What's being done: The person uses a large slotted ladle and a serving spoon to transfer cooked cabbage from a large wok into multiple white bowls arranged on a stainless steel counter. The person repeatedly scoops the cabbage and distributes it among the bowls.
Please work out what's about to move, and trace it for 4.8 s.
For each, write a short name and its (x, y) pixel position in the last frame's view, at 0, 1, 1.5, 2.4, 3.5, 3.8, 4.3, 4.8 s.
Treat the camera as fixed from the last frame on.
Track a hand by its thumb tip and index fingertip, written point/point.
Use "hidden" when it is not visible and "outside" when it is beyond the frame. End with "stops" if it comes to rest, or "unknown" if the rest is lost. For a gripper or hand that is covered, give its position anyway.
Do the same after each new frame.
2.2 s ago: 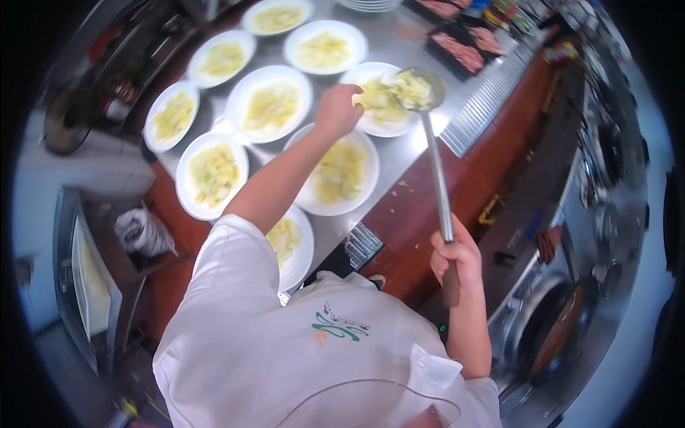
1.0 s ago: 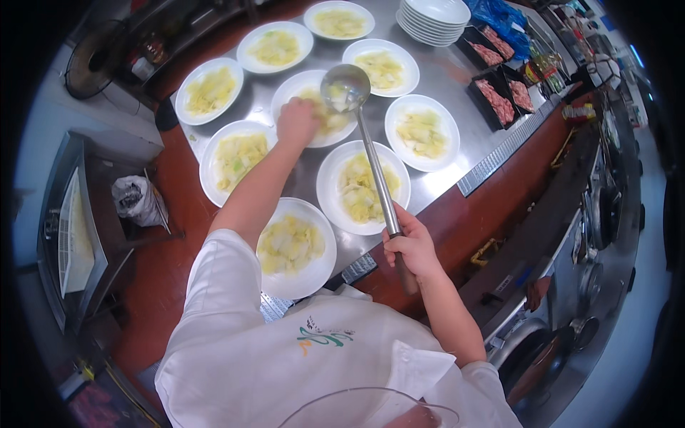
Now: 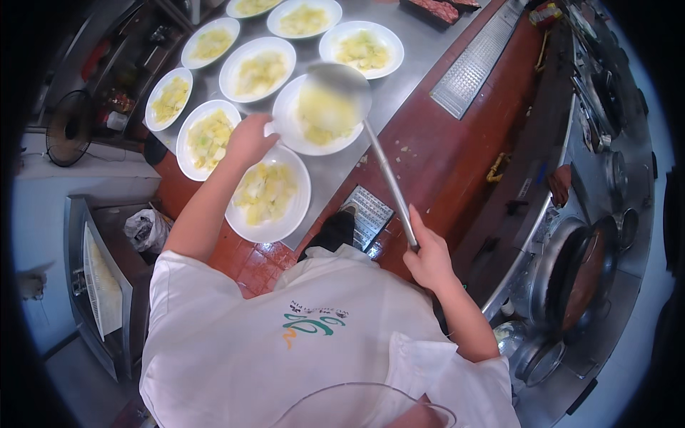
long-handled steel ladle: (375, 144) (397, 154) (364, 98) (295, 97) (485, 20) (449, 8) (580, 192) (516, 375)
white bowl of cabbage: (265, 193) (265, 193) (269, 189) (265, 207) (256, 222) (248, 227) (263, 207) (298, 199)
empty white bowl: hidden hidden hidden (288, 192) (415, 8) (397, 5) (397, 10) (397, 14)
left hand: (276, 140)/(267, 121) (261, 189)/(251, 168) (239, 208)/(225, 206) (249, 239)/(242, 240) (233, 243)/(228, 242) (225, 252)/(212, 258) (230, 211)/(224, 205) (369, 175)/(379, 153)
right hand: (414, 253)/(413, 207) (420, 258)/(418, 211) (368, 197)/(373, 188) (312, 192)/(317, 181) (444, 35)/(449, 37) (414, 28)/(418, 28) (537, 215)/(542, 215) (478, 371)/(489, 371)

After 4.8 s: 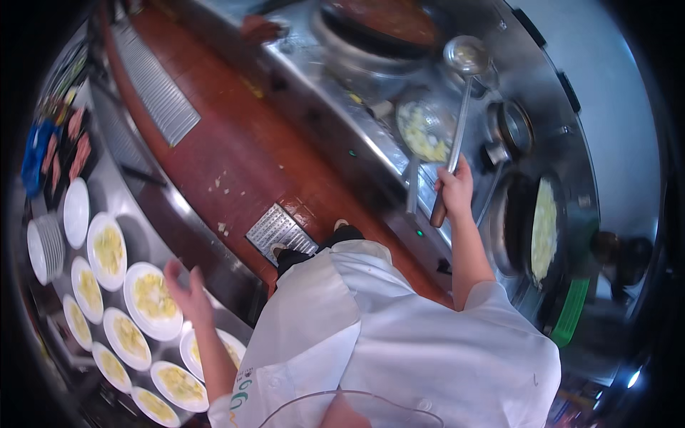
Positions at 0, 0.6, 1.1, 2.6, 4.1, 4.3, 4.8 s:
long-handled steel ladle: (461, 120) (448, 161) (473, 173) (255, 343) (244, 341) (239, 319) (381, 197)
large perforated steel skimmer: (424, 134) (450, 131) (469, 115) (429, 144) stops
left hand: (198, 275)/(179, 263) (409, 204)/(408, 197) (435, 203)/(430, 189) (240, 360)/(227, 368) (222, 369)/(216, 371) (216, 368)/(210, 370) (166, 291)/(144, 291)
right hand: (439, 168)/(445, 152) (462, 211)/(464, 185) (478, 219)/(472, 198) (345, 326)/(304, 315) (328, 338)/(292, 325) (344, 322)/(300, 309) (436, 272)/(408, 229)

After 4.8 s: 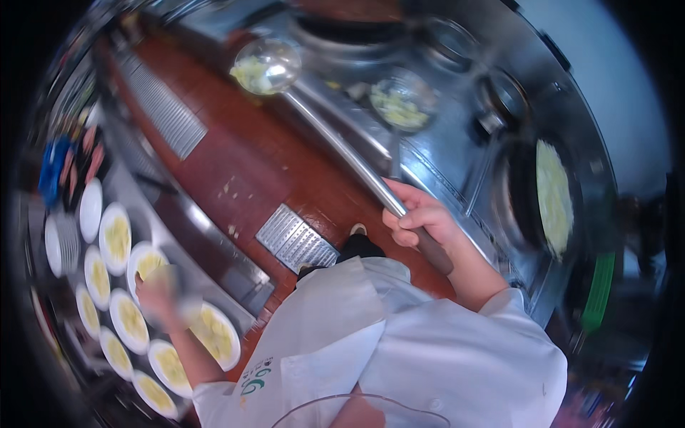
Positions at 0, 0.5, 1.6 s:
long-handled steel ladle: (334, 142) (447, 141) (455, 151)
left hand: (162, 268)/(143, 268) (377, 161)/(377, 164) (326, 215)/(319, 214)
right hand: (405, 220)/(373, 178) (447, 198)/(451, 170) (449, 179)/(458, 163)

